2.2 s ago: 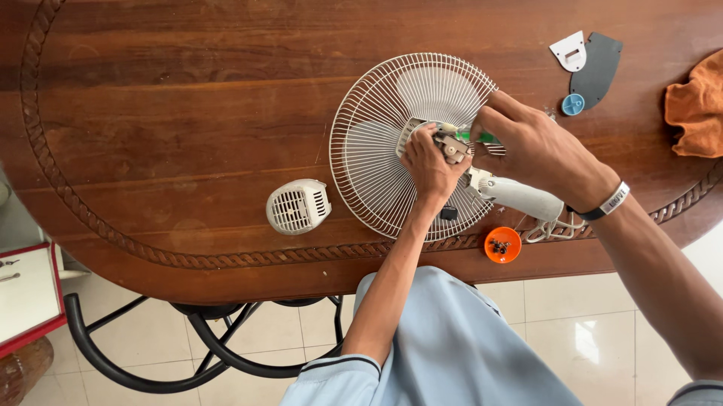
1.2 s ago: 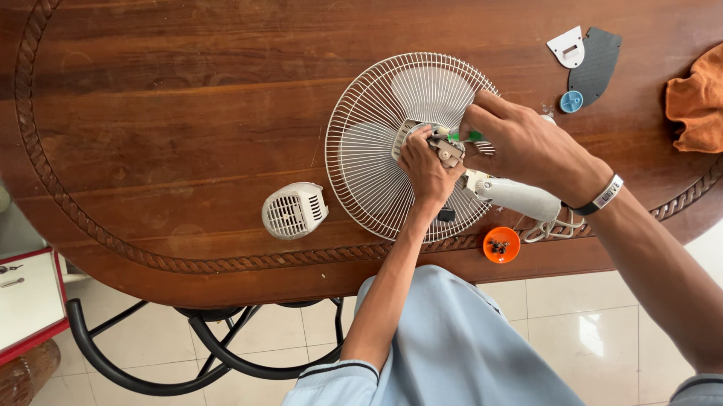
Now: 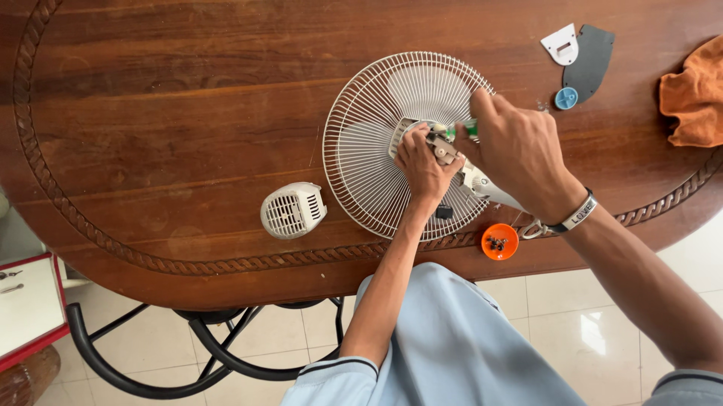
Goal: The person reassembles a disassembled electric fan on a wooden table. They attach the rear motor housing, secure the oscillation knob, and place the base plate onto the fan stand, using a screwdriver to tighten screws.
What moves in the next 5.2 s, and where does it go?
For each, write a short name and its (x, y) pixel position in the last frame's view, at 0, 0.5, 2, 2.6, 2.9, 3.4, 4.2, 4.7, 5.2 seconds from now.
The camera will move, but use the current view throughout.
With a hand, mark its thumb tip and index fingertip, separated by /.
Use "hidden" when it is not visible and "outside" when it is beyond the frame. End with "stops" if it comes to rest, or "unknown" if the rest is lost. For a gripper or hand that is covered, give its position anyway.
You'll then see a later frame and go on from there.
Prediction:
green-handled screwdriver: (460, 131) (462, 134) (470, 137) (469, 130) (472, 126) (476, 110) (473, 119) (460, 119) (466, 115)
right hand: (458, 126)/(484, 118) (458, 129)/(485, 125) (473, 155)/(491, 130) (470, 145)/(490, 122) (473, 129)/(506, 114) (478, 110)/(504, 94) (469, 110)/(496, 92) (445, 110)/(468, 92) (457, 117)/(478, 93)

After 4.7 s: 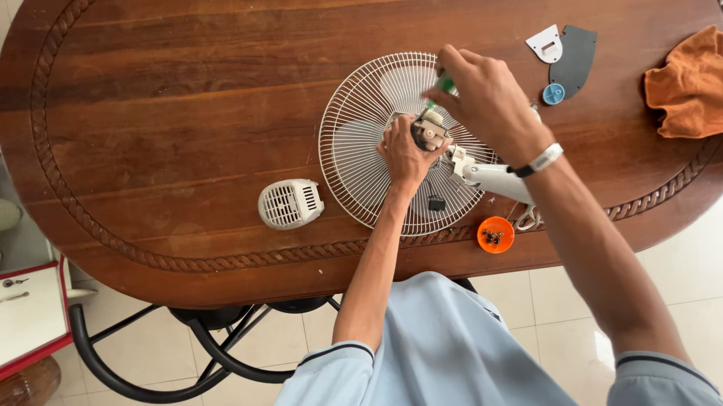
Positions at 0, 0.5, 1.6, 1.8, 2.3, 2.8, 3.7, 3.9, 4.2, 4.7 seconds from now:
green-handled screwdriver: (435, 98) (440, 92) (441, 92) (436, 88) (434, 88) (438, 91) (539, 112) (560, 135) (570, 158) (544, 161)
left hand: (452, 142)/(416, 120) (451, 140)/(414, 121) (448, 145)/(414, 116) (447, 140)/(413, 115) (447, 141)/(413, 114) (446, 140)/(413, 112) (434, 148)/(408, 111) (431, 148)/(404, 111) (428, 148)/(402, 113) (427, 146)/(398, 116)
right hand: (421, 90)/(442, 73) (432, 95)/(450, 72) (439, 102)/(447, 73) (421, 93)/(447, 76) (420, 98)/(440, 70) (429, 96)/(446, 71) (576, 114)/(587, 114) (600, 142)/(598, 148) (588, 174)/(590, 178) (551, 179)/(563, 178)

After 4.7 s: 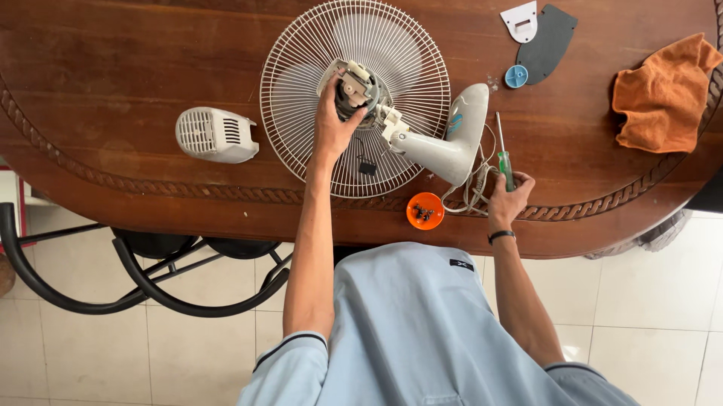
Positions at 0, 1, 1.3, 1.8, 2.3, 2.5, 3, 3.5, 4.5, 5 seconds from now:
green-handled screwdriver: (503, 156) (489, 144) stops
small black capacitor with wires: (367, 168) (361, 150) (364, 151) (361, 153) (350, 140) (361, 118) (376, 91) (363, 66) (351, 64) (338, 68)
left hand: (368, 113)/(339, 74) (371, 150)/(364, 140) (376, 155)/(360, 137) (361, 146)/(362, 143) (351, 136)/(354, 126) (352, 135)/(346, 100) (376, 89)/(370, 57) (372, 93)/(367, 60) (371, 98)/(371, 59) (365, 94)/(364, 55)
right hand: (502, 175)/(515, 177) (477, 161)/(491, 158) (475, 157)/(488, 153) (401, 156)/(403, 149) (359, 151)/(363, 140) (374, 124)/(373, 114) (386, 100)/(388, 90) (372, 77)/(383, 58) (361, 78)/(370, 53) (346, 81)/(346, 60)

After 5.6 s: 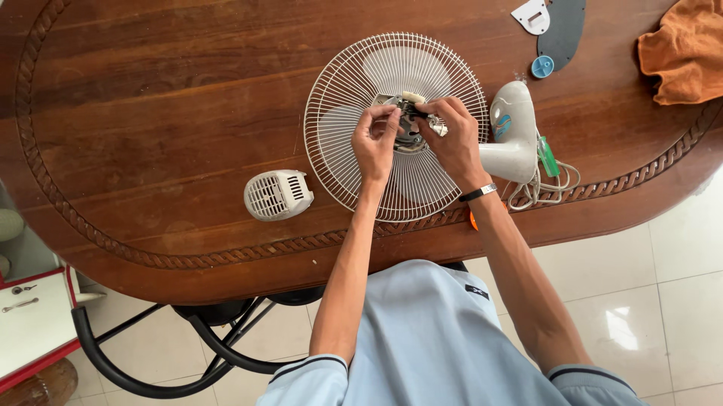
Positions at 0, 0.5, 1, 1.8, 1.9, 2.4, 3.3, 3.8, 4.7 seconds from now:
small black capacitor with wires: (415, 111) (413, 113) (418, 112) (416, 109) (415, 108) (410, 109) (415, 115) (413, 114) (383, 104)
left hand: (396, 116)/(395, 112) (399, 114)/(402, 113) (397, 101)/(400, 98) (395, 119)/(395, 101) (397, 116)/(397, 100) (403, 114)/(395, 100) (415, 109)/(403, 99) (412, 106)/(399, 109) (404, 105)/(383, 85)
right hand: (417, 122)/(420, 104) (418, 122)/(421, 109) (420, 124)/(425, 110) (418, 119)/(423, 106) (418, 121)/(423, 108) (419, 123)/(425, 109) (416, 126)/(421, 112) (415, 121)/(426, 110) (488, 210)/(488, 205)

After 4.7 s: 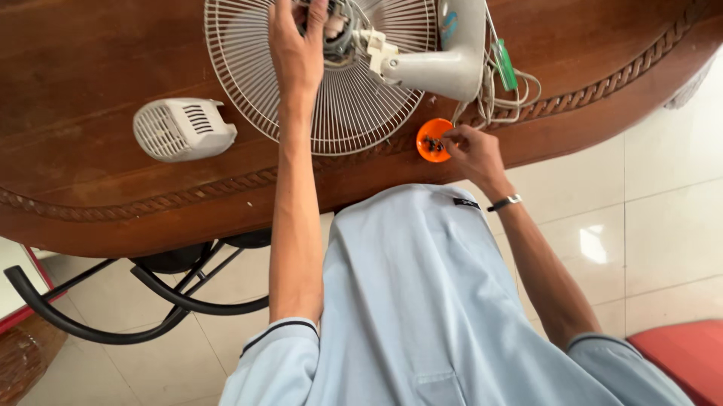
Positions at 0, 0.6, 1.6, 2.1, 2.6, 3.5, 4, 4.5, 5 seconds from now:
small black capacitor with wires: (303, 9) hidden outside outside (322, 8) (337, 20) stops
small screw: hidden hidden (446, 139) (457, 142) (355, 62) (324, 28) (327, 23) (324, 27) (324, 31)
left hand: (326, 8)/outside (317, 8)/(303, 4) outside outside/(324, 2) (338, 6)/(332, 10) (341, 12)/(332, 20) stops
right hand: (446, 141)/(447, 135) (449, 152)/(450, 138) (448, 142)/(447, 138) (457, 147)/(462, 143) (356, 72)/(361, 61) (324, 32)/(332, 24) (330, 29)/(333, 18) (333, 35)/(329, 22) (332, 39)/(328, 24)

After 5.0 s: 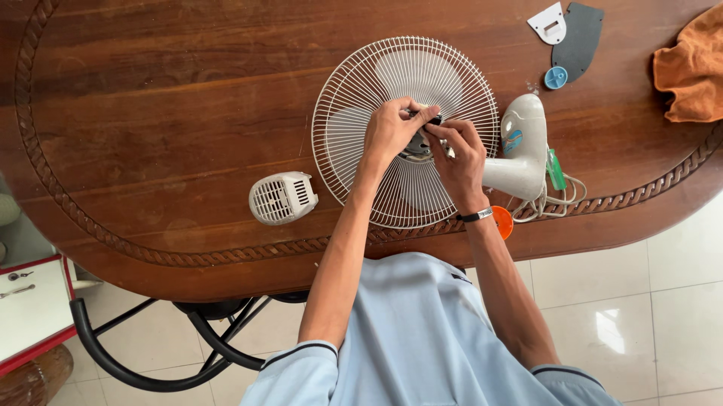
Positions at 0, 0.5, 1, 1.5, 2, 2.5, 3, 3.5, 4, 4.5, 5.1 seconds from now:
left hand: (437, 112)/(423, 114) (432, 119)/(424, 114) (420, 131)/(426, 113) (420, 129)/(426, 116) (413, 128)/(417, 109) (415, 124)/(416, 104) (416, 123)/(411, 107) (421, 120)/(411, 99) (417, 124)/(413, 109) (419, 127)/(415, 109) (429, 118)/(419, 118)
right hand: (429, 133)/(431, 123) (433, 137)/(428, 130) (432, 142)/(432, 132) (431, 133)/(445, 129) (427, 135)/(436, 128) (434, 128)/(440, 125) (433, 126)/(441, 121) (428, 125)/(437, 122) (427, 130)/(437, 122) (430, 136)/(441, 126) (430, 136)/(443, 127)

